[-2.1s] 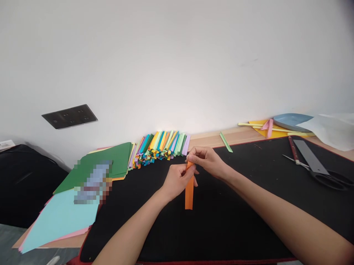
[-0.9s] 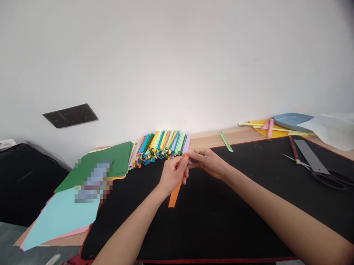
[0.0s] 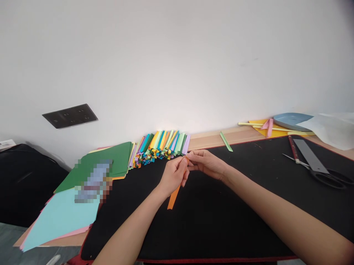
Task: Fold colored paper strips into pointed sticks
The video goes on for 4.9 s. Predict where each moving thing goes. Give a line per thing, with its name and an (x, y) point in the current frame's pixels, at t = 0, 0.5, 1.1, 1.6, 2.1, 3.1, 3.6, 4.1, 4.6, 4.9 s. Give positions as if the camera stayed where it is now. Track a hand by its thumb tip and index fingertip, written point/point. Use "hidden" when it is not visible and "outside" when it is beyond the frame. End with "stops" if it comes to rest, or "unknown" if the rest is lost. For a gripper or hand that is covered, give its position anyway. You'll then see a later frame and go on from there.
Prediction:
orange paper strip: (177, 186) (178, 187) (178, 186) (179, 186) (182, 186) (184, 186) (182, 186) (183, 180) stops

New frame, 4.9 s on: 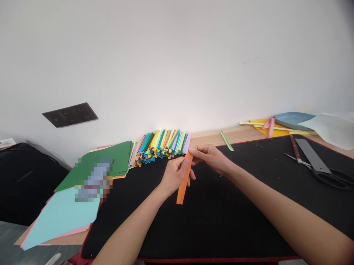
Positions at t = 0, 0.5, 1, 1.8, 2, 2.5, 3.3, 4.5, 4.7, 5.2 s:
orange paper strip: (184, 178) (184, 177) (185, 177) (195, 150) (192, 148) (192, 153) (216, 160) (185, 157) (187, 158) (192, 161)
left hand: (192, 158)/(194, 167) (192, 158)/(194, 168) (193, 159)/(196, 169) (189, 157)/(192, 166) (183, 152)/(187, 157) (184, 152)/(187, 157) (187, 154)/(191, 155) (186, 155)/(187, 151) stops
right hand: (190, 151)/(190, 159) (191, 149)/(189, 159) (189, 155)/(191, 160) (203, 137)/(205, 141) (203, 137)/(206, 142) (199, 147)/(197, 147) (183, 166)/(184, 165) (188, 157)/(183, 153) stops

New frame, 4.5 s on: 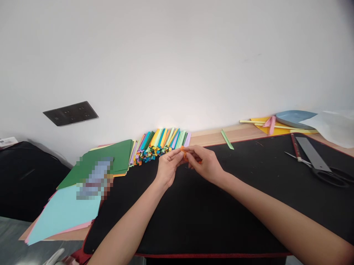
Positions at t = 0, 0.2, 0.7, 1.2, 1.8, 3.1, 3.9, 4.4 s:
orange paper strip: (185, 155) (187, 156) (192, 160) (197, 166) stops
left hand: (186, 154)/(186, 149) (187, 153)/(187, 149) (186, 153)/(185, 151) (184, 153)/(184, 152) (183, 152)/(182, 155) (184, 153)/(182, 156) (184, 154)/(183, 153) (184, 154)/(183, 152)

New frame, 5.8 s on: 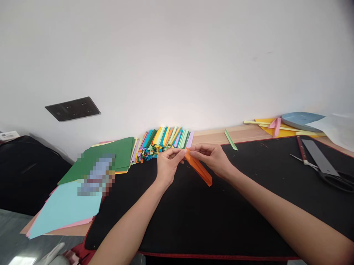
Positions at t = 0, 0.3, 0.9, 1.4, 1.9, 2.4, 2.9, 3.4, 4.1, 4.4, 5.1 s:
orange paper strip: (199, 167) (199, 167) (202, 172) (207, 172) (213, 173) (211, 171) (210, 171) (207, 168) (214, 172) (208, 170) (207, 173)
left hand: (187, 150)/(187, 153) (184, 148)/(187, 161) (185, 150)/(185, 165) (192, 153)/(187, 167) (193, 155)/(187, 166) (190, 154)/(188, 165) (192, 155)/(188, 165) (189, 155)/(186, 164) (193, 159)/(188, 169) (192, 159)/(189, 168) (191, 161)/(188, 172)
right hand: (191, 153)/(189, 152) (192, 153)/(188, 150) (192, 154)/(190, 151) (192, 153)/(190, 150) (193, 153)/(191, 150) (194, 152)/(192, 148) (194, 151)/(192, 149) (194, 157)/(186, 146) (194, 159)/(189, 151) stops

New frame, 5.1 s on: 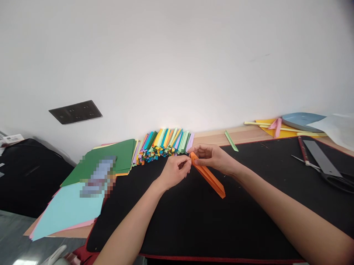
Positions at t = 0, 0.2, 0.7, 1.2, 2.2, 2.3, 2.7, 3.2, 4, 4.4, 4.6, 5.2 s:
orange paper strip: (207, 174) (206, 175) (192, 173) (187, 173) (189, 174) (190, 174) (189, 174) (189, 175) (189, 179) (188, 178) (184, 177) (184, 181)
left hand: (191, 163)/(189, 173) (191, 162)/(189, 171) (190, 151)/(198, 163) (193, 154)/(197, 171) (189, 153)/(197, 173) (190, 153)/(198, 173) (194, 156)/(198, 174) (193, 155)/(197, 174) (194, 156)/(199, 176) (195, 155)/(198, 175) (190, 153)/(197, 163) (193, 154)/(199, 168)
right hand: (194, 163)/(187, 153) (194, 161)/(189, 152) (195, 153)/(196, 149) (194, 155)/(194, 152) (193, 154)/(191, 151) (192, 154)/(190, 151) (193, 154)/(192, 151) (194, 154)/(191, 152) (193, 154)/(191, 153) (195, 147)/(189, 149) (198, 143)/(192, 153) (192, 157)/(191, 163)

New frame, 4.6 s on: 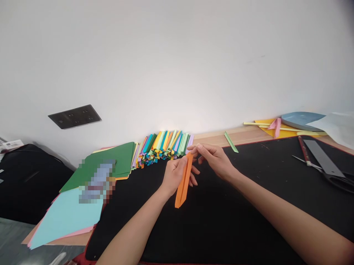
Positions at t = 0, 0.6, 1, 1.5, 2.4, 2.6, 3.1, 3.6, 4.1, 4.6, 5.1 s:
orange paper strip: (184, 181) (184, 185) (190, 186) (186, 182) (186, 179) (190, 184) (187, 185) (186, 181) (187, 183) (189, 182) (190, 182)
left hand: (189, 156)/(197, 166) (193, 157)/(199, 171) (194, 157)/(201, 174) (191, 157)/(199, 168) (188, 156)/(193, 166) (191, 158)/(196, 169) (195, 160)/(195, 172) (193, 158)/(196, 168) (195, 162)/(198, 172) (196, 163)/(198, 174) (195, 163)/(198, 175)
right hand: (197, 146)/(191, 156) (191, 160)/(191, 166) (192, 159)/(194, 166) (195, 153)/(198, 163) (192, 154)/(190, 159) (192, 156)/(191, 160) (190, 158)/(194, 163) (194, 155)/(194, 163) (194, 158)/(197, 164) stops

